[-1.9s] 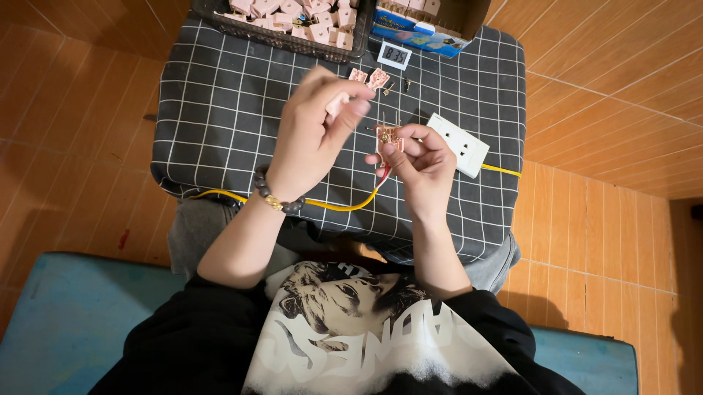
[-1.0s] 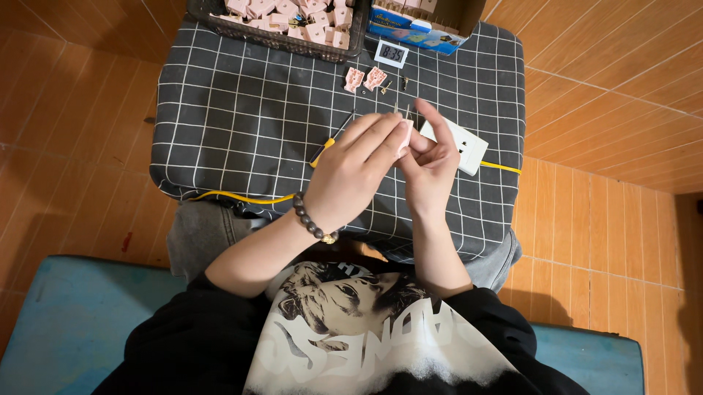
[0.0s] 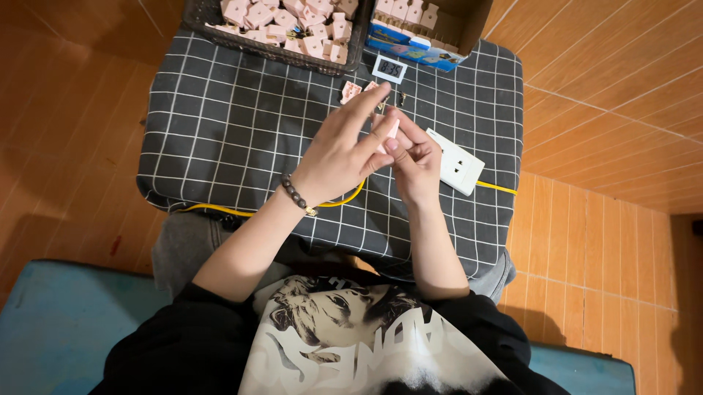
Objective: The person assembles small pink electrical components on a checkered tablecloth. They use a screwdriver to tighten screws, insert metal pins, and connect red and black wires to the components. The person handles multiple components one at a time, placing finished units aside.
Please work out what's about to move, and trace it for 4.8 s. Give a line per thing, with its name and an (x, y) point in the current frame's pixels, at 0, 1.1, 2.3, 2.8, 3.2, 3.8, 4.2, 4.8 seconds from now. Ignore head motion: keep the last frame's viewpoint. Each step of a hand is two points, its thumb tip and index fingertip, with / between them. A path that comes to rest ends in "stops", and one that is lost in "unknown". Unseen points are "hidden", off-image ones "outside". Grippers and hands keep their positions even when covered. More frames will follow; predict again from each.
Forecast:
pink plug body with metal pins: (386, 135) (398, 128) (407, 117) (410, 116) (415, 124) (415, 130) (399, 132) (386, 136)
pink plug cover: (388, 134) (400, 128) (409, 118) (412, 117) (419, 126) (418, 131) (402, 134) (389, 138)
yellow and blue screwdriver: hidden hidden (324, 145) (311, 91) (361, 116) (354, 116) (354, 119) (352, 124)
yellow cable with red wire ends: (327, 205) (332, 190) (315, 177) (308, 171) (314, 177) (324, 183) (324, 192) (311, 196)
left hand: (399, 154)/(404, 112) (380, 130)/(390, 120) (322, 167)/(311, 158) (330, 96)/(321, 89) (365, 124)/(377, 116) (402, 150)/(384, 155) (393, 148)/(394, 154) (377, 132)/(381, 134)
right hand: (388, 140)/(393, 108) (400, 135)/(399, 113) (410, 124)/(410, 105) (412, 124)/(412, 103) (423, 128)/(417, 103) (420, 136)/(412, 111) (401, 140)/(396, 118) (391, 144)/(386, 120)

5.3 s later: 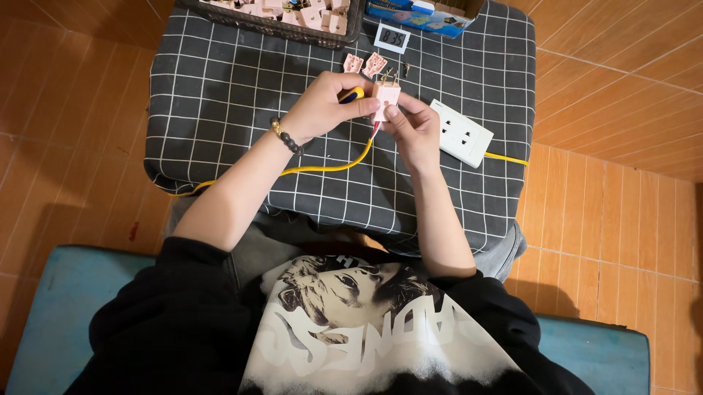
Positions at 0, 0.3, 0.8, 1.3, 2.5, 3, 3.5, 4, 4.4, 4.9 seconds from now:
pink plug body with metal pins: (386, 102) (388, 98) (394, 94) (396, 97) (389, 100) (393, 113) (402, 99) (405, 97) (405, 98) (400, 65)
pink plug cover: (387, 103) (389, 99) (396, 94) (398, 97) (390, 100) (394, 113) (404, 99) (407, 97) (406, 98) (401, 64)
yellow and blue screwdriver: (350, 95) (348, 89) (357, 115) hidden (365, 98) (356, 88) (316, 104) (360, 126) (369, 131) (374, 81)
yellow cable with red wire ends: (313, 169) (313, 167) (320, 157) (330, 161) (335, 163) (329, 170) (325, 158) (235, 178) (253, 174) (263, 162)
left hand: (379, 105)/(380, 99) (381, 100)/(372, 99) (366, 124)/(365, 115) (366, 117)/(364, 114) (383, 99)/(379, 80) (388, 114)/(361, 71) (356, 97)/(330, 113) (374, 121)/(356, 123) (381, 126)/(364, 132) (387, 80)/(400, 61)
right hand: (388, 108)/(386, 89) (388, 107)/(384, 92) (395, 99)/(386, 88) (395, 99)/(388, 93) (385, 111)/(390, 95) (387, 117)/(393, 108) (400, 104)/(400, 98) (404, 104)/(403, 97) (402, 104)/(402, 96) (395, 79)/(400, 71)

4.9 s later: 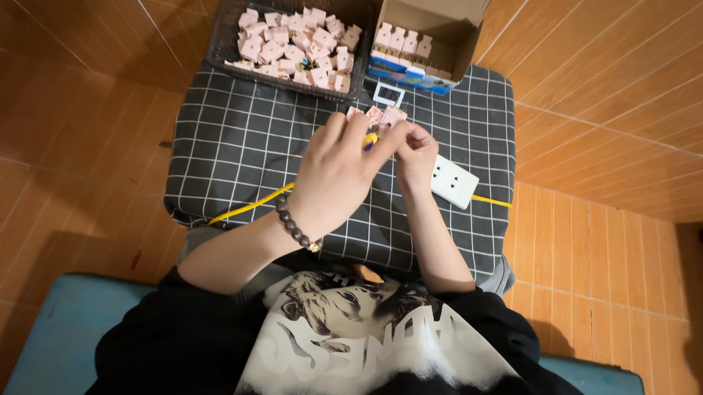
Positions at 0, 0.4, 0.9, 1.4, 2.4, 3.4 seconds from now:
yellow and blue screwdriver: (369, 139) (374, 131) (362, 135) (379, 158) (366, 151) (365, 141)
left hand: (379, 139)/(390, 126) (374, 132)/(398, 104) (366, 136)/(389, 114) (389, 161)/(408, 147) (377, 138)/(368, 97) (352, 143)/(399, 114)

